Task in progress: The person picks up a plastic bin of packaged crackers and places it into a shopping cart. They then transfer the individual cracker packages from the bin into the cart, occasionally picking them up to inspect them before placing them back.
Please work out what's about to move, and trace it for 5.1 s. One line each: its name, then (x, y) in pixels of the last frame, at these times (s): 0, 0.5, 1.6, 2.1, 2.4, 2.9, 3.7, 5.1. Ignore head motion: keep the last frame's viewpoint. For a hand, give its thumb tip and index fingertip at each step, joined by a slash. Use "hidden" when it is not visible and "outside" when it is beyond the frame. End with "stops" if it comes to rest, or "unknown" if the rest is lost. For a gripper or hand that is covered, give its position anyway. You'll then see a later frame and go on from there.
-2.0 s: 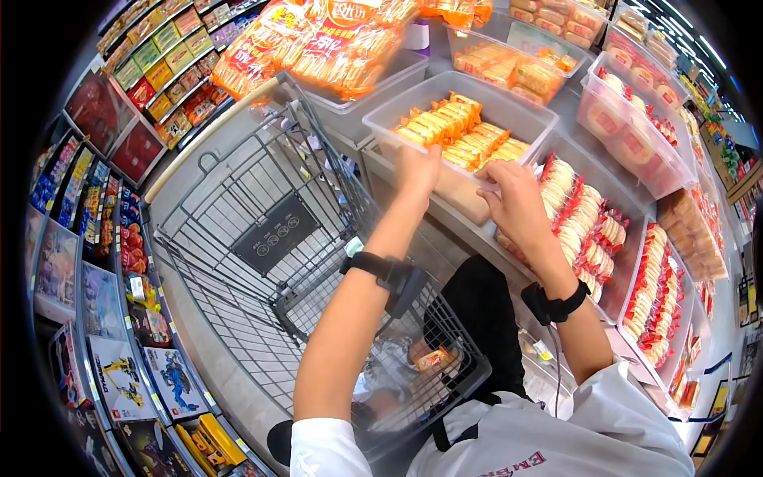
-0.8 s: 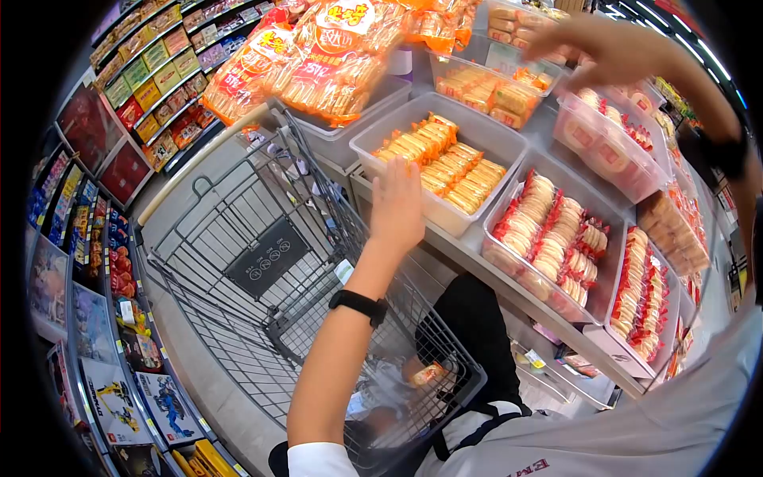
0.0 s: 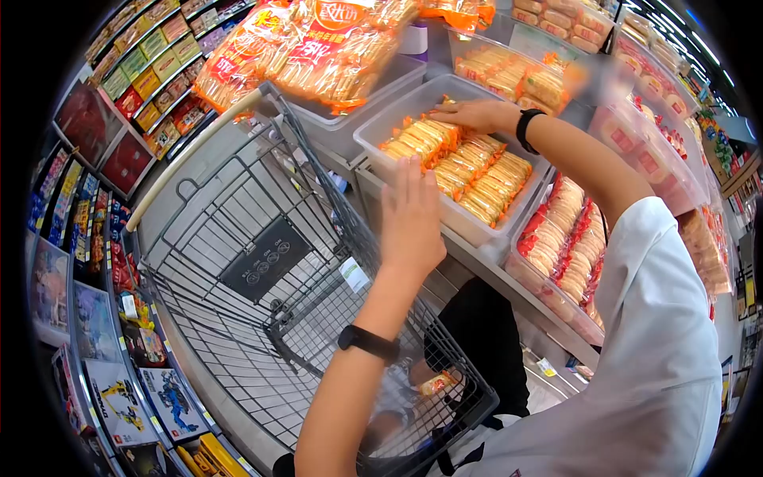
clear plastic cracker bin with green price label: (515, 72) (515, 72) (515, 72) (523, 63) (525, 64) (516, 61) (498, 86) (322, 345)
left hand: (432, 219)/(427, 169) (432, 224)/(431, 170) (433, 225)/(428, 168) (434, 228)/(427, 171) (437, 226)/(427, 171) (432, 202)/(426, 173) (415, 207)/(400, 178) (268, 413)/(239, 404)
right hand: (465, 130)/(426, 112) (446, 133)/(413, 110) (525, 58)/(525, 52) (529, 51)/(523, 45) (524, 51)/(523, 47) (530, 45)/(525, 33) (534, 63)/(553, 48) (362, 360)/(357, 354)

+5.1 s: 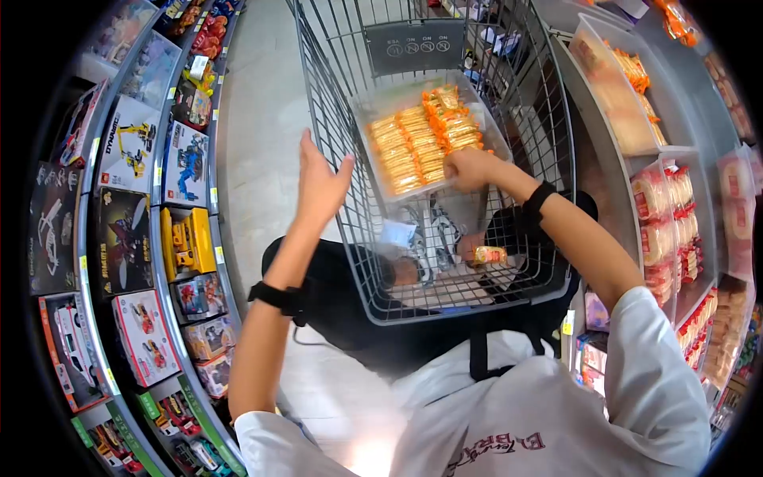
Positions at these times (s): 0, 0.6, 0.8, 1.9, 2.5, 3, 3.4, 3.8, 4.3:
bunch of orange-wrapped cracker packets: (447, 110) (447, 110) (447, 110) (442, 108) (451, 157) (456, 218) (441, 224) (432, 224) (424, 224)
left hand: (340, 152)/(313, 125) (332, 162)/(328, 140) (331, 162)/(328, 140) (334, 158)/(332, 137) (488, 212)/(413, 139) (482, 245)/(444, 198) (465, 240)/(446, 203) (450, 243)/(458, 209) (453, 242)/(455, 211)
right hand: (457, 175)/(455, 168) (430, 119)/(442, 79) (435, 124)/(432, 85) (438, 117)/(422, 85) (493, 140)/(443, 131) (485, 199)/(479, 190) (496, 201)/(486, 196) (518, 193)/(495, 182) (522, 195)/(501, 180)

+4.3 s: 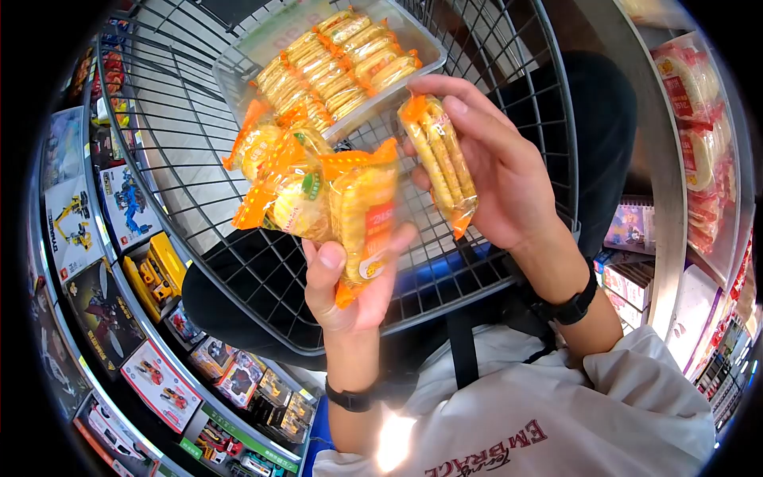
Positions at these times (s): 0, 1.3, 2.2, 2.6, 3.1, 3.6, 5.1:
bunch of orange-wrapped cracker packets: (320, 193) (304, 171) (349, 156) (336, 166) (364, 164) (367, 167) (441, 124)
orange-wrapped cracker packet: hidden (407, 204) (418, 196) (403, 158) (420, 160) (418, 163) hidden
left hand: (321, 251)/(337, 168) (324, 220)/(317, 159) (361, 205)/(292, 143) (380, 205)/(291, 144) (402, 206)/(328, 138) (399, 208)/(335, 138) (383, 73)/(370, 13)
right hand: (460, 96)/(412, 78) (425, 188)/(381, 143) (412, 150)/(395, 113) (423, 133)/(405, 100) (447, 134)/(426, 91) (441, 144)/(418, 105) (423, 160)/(434, 136)

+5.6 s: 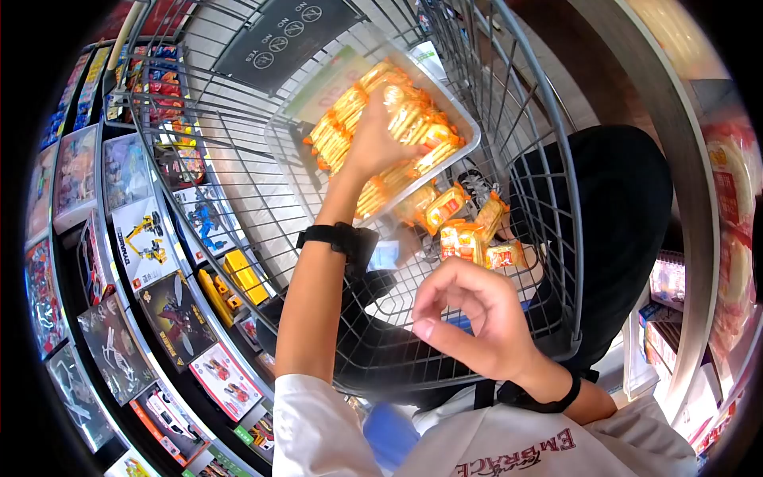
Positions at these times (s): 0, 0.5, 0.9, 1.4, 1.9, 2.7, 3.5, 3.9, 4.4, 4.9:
handful of orange-wrapped cracker packets: (387, 98) (367, 278) (366, 307) (369, 291) (374, 289) (373, 278) (372, 268) (382, 259) (388, 260) (373, 254)
orange-wrapped cracker packet: hidden (418, 283) (406, 295) (399, 305) (406, 313) (418, 298) (390, 311) (414, 355) hidden hidden
left hand: (424, 143)/(386, 78) (407, 323)/(336, 234) (372, 343)/(370, 267) (364, 326)/(372, 265) (368, 338)/(370, 264) (387, 324)/(339, 253) (390, 315)/(343, 254) (401, 313)/(356, 254) (409, 330)/(355, 258) (376, 304)/(328, 257)
right hand: (415, 326)/(422, 306) (417, 304)/(425, 250) (426, 296)/(401, 265) (401, 331)/(409, 300) (420, 312)/(413, 291) (433, 280)/(400, 268) (396, 364)/(413, 310) (418, 315)/(428, 297) (404, 308)/(400, 274) (446, 286)/(423, 268)

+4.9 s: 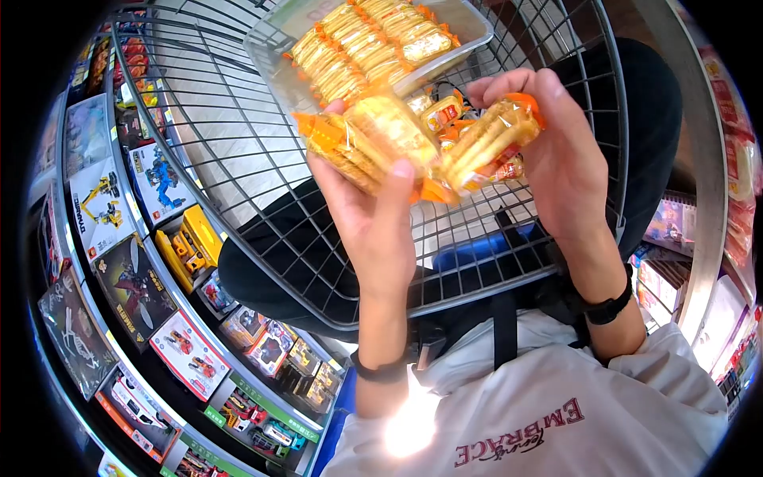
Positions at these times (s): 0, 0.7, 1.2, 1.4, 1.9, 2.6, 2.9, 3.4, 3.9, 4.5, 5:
handful of orange-wrapped cracker packets: (370, 145) (392, 158) (403, 163) (408, 164) (406, 167) (446, 143) (437, 140) (399, 167) stops
left hand: (403, 153)/(331, 107) (362, 164)/(405, 122) (373, 169)/(437, 144) (388, 163)/(432, 129) (376, 150)/(448, 133) (458, 172)/(433, 121) (442, 164)/(417, 126) (421, 61)/(415, 32) (393, 25)/(380, 14) (419, 31)/outside (424, 34)/outside
right hand: (529, 85)/(481, 88) (452, 189)/(440, 130) (456, 173)/(460, 144) (465, 161)/(473, 150) (473, 132)/(461, 99) (494, 115)/(478, 92) (502, 112)/(489, 94) (530, 99)/(532, 102) (491, 133)/(503, 123) (470, 146)/(476, 134) (467, 147)/(470, 139)

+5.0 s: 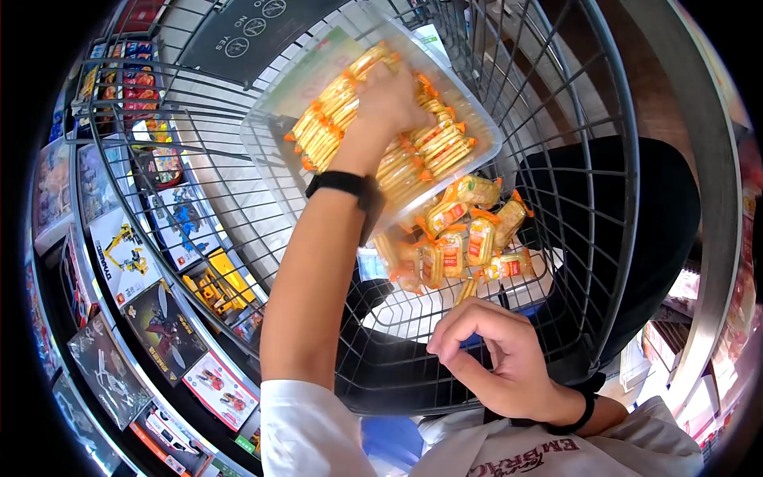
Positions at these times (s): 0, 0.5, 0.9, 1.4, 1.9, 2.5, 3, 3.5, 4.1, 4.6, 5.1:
stack of orange-wrapped cracker packets: (391, 86) (391, 86) (389, 84) (388, 83) (384, 82) (335, 97) (338, 333) (301, 385) (342, 385) (352, 432) (361, 418)
orange-wrapped cracker packet: hidden hidden hidden hidden hidden hidden (423, 390) (423, 357) hidden hidden hidden
left hand: (428, 115)/(401, 60) (427, 107)/(391, 58) (415, 119)/(392, 58) (408, 117)/(387, 57) (419, 113)/(396, 52) (294, 57)/(309, 56) (258, 352)/(291, 276) (258, 377)/(260, 345) (273, 382)/(283, 329) (296, 423)/(311, 374) (294, 422)/(315, 333)
right hand: (447, 348)/(448, 348) (438, 358)/(444, 354) (430, 366)/(437, 356) (438, 364)/(446, 352) (436, 364)/(443, 354) (444, 363)/(456, 339) (424, 407)/(433, 348) (471, 352)/(440, 336) (438, 400)/(425, 355) (428, 425)/(427, 393) (453, 410)/(463, 392)

